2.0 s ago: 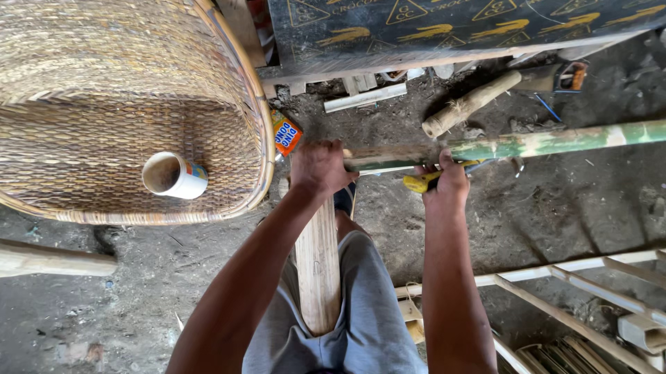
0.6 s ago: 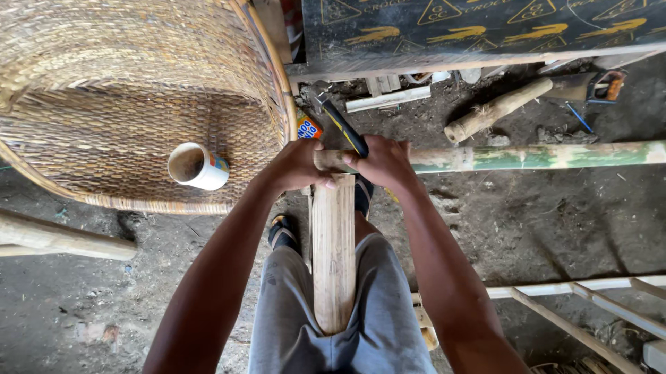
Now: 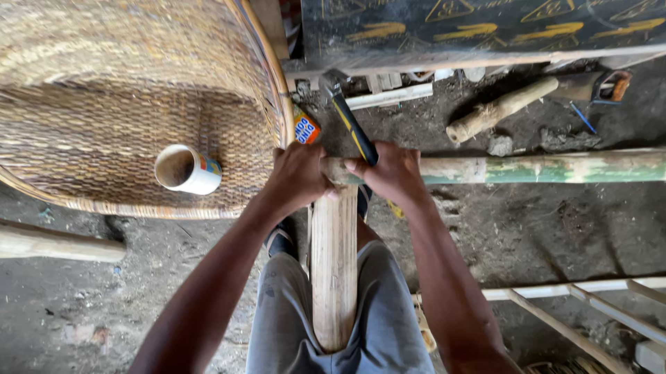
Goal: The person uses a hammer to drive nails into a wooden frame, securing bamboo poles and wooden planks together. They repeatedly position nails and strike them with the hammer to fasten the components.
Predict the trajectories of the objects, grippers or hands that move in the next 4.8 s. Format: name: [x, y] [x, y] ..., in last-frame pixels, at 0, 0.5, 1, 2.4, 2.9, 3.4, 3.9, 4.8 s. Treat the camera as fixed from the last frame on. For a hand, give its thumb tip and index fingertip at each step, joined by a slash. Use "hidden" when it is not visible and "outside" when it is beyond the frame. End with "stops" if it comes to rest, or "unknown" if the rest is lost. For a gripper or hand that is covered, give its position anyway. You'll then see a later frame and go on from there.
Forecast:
claw hammer with black and yellow handle: [359, 137] [365, 152] [371, 142] [200, 178] [334, 211] [378, 259] [387, 257] [397, 239]
green bamboo pole frame with rungs: [497, 169] [497, 189] [494, 188] [513, 198] stops
left hand: [336, 203]/[327, 168] [336, 201]/[331, 183] [330, 208]/[313, 168] [197, 153]/[198, 164] [272, 190]/[277, 185] [325, 222]/[333, 218] [331, 220]/[334, 218] [334, 222]/[338, 218]
right hand: [348, 167]/[364, 176] [348, 169]/[358, 165] [353, 175]/[373, 176] [188, 198]/[205, 193] [334, 251]/[334, 226] [385, 287]/[389, 277] [392, 284]/[398, 283] [399, 258]/[406, 266]

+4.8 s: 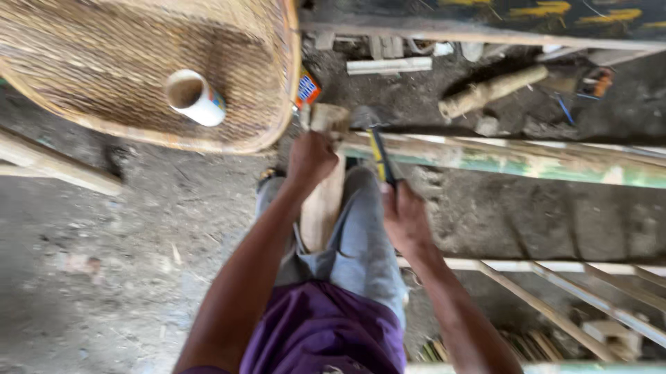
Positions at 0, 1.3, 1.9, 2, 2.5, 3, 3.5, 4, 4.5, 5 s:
claw hammer with black and yellow handle: [383, 166] [377, 99] [382, 99] [381, 94] [377, 92] [376, 91] [373, 82] [374, 82] [394, 144] [379, 137]
green bamboo pole frame with rungs: [499, 157] [477, 165] [471, 170] [472, 165] [476, 161] [473, 162] [490, 143] [498, 144] [506, 145] [508, 141]
left hand: [330, 150]/[334, 148] [310, 89]/[319, 96] [310, 92]/[319, 100] [312, 92]/[319, 100] [310, 89]/[318, 99] [304, 89]/[312, 92] [338, 99]/[335, 95] [342, 100]/[351, 97] [334, 114]/[348, 112] [333, 113]/[349, 107]
right hand: [383, 182]/[388, 191] [374, 119]/[386, 129] [372, 120]/[383, 128] [371, 118]/[382, 126] [373, 115]/[386, 127] [372, 114]/[384, 124] [369, 108]/[379, 122] [371, 107]/[382, 118] [400, 170]/[397, 177] [384, 162]/[386, 173]

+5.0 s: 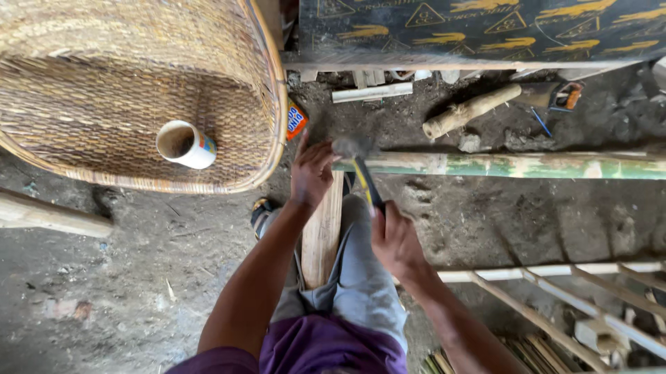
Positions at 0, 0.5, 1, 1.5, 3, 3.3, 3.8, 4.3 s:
claw hammer with black and yellow handle: [368, 187] [372, 147] [369, 135] [373, 138] [444, 195] [393, 188] [510, 238] [359, 199]
green bamboo pole frame with rungs: [489, 165] [487, 167] [474, 185] [471, 192] [503, 165] [498, 171] [487, 162] [491, 164]
left hand: [322, 159]/[338, 153] [330, 157]/[337, 144] [321, 159]/[302, 145] [319, 163]/[303, 149] [317, 159]/[307, 146] [317, 158]/[307, 147] [315, 156]/[306, 146] [308, 152]/[304, 143]
right hand: [375, 212]/[378, 220] [368, 169]/[381, 169] [368, 156]/[378, 159] [366, 161]/[378, 163] [417, 226]/[408, 229] [394, 222]/[394, 228] [420, 240]/[407, 235] [361, 206]/[370, 212]

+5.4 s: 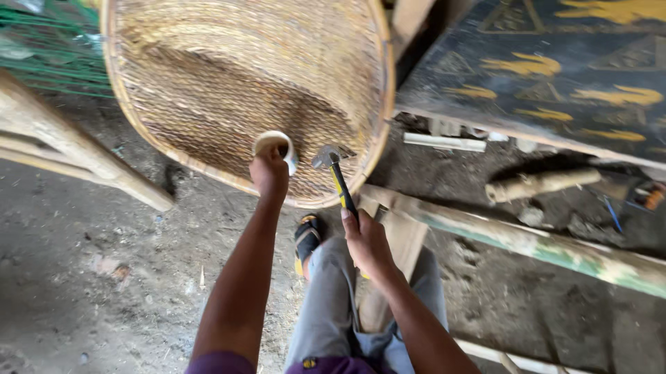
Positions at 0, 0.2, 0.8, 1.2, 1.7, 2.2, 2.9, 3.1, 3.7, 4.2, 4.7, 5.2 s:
claw hammer with black and yellow handle: [343, 194] [312, 167] [345, 186] [459, 262] [455, 256] [451, 252] [463, 246] [461, 249] [469, 252] [468, 269] [465, 256] [493, 261]
green bamboo pole frame with rungs: [536, 246] [536, 246] [536, 246] [536, 246] [536, 246] [536, 246] [536, 246] [536, 246] [536, 246] [536, 246] [536, 246] [568, 242]
left hand: [278, 149]/[281, 146] [287, 147]/[289, 146] [292, 138]/[291, 138] [400, 201]/[404, 195] [406, 215]/[410, 213] [402, 225]/[406, 223] [411, 209]/[414, 217] [460, 178]/[456, 188] [429, 204]/[429, 199] [425, 206]/[429, 210] [423, 206]/[428, 205] [415, 214]/[419, 189]
right hand: [344, 209]/[348, 224] [314, 183]/[320, 199] [346, 207]/[347, 224] [453, 280]/[451, 296] [457, 281]/[457, 281] [450, 288]/[453, 288] [462, 275]/[458, 281] [461, 275]/[454, 284] [469, 277]/[459, 290] [472, 292]/[463, 296] [467, 290]/[466, 296] [484, 306]/[475, 302]

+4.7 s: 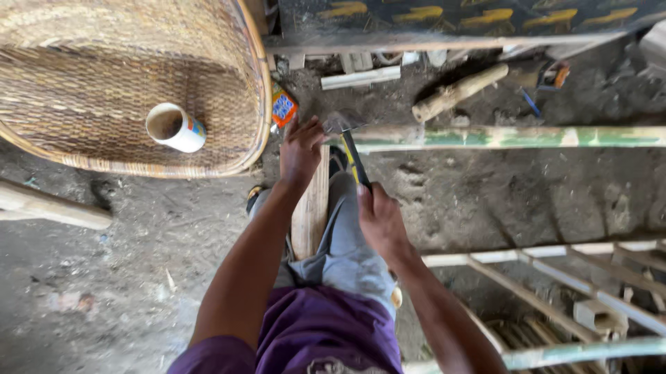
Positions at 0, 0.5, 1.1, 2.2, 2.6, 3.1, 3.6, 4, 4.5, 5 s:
claw hammer with black and yellow handle: [356, 164] [373, 157] [357, 174] [320, 157] [203, 140] [216, 136] [266, 153] [361, 177] [356, 175] [342, 178]
left hand: [321, 135]/[326, 133] [318, 146]/[313, 121] [312, 148]/[310, 126] [294, 144]/[278, 117] [175, 128]/[178, 124] [188, 126]/[183, 129] [221, 120]/[222, 121] [300, 154]/[302, 145] [296, 151]/[302, 143] [294, 158]/[300, 145]
right hand: [364, 193]/[369, 200] [374, 199]/[372, 201] [365, 185]/[368, 193] [326, 179]/[332, 185] [212, 155]/[225, 166] [223, 157]/[232, 175] [276, 175]/[281, 193] [365, 200]/[363, 217] [359, 195]/[362, 213] [349, 192]/[352, 203]

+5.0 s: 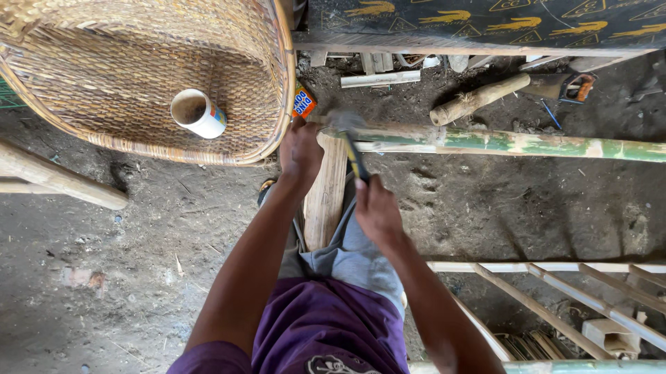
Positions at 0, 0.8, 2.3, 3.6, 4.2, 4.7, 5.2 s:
claw hammer with black and yellow handle: [356, 161] [372, 142] [370, 148] [423, 135] [355, 148] [369, 123] [476, 120]
left hand: [309, 139]/[316, 127] [317, 120]/[316, 118] [329, 117]/[329, 110] [316, 130]/[316, 101] [316, 133]/[310, 95] [328, 127]/[325, 96] [447, 97]/[456, 83]
right hand: [362, 175]/[364, 187] [372, 166]/[373, 183] [375, 177]/[372, 194] [398, 182]/[390, 183] [360, 174]/[369, 180] [372, 151]/[370, 164] [474, 138]/[441, 159]

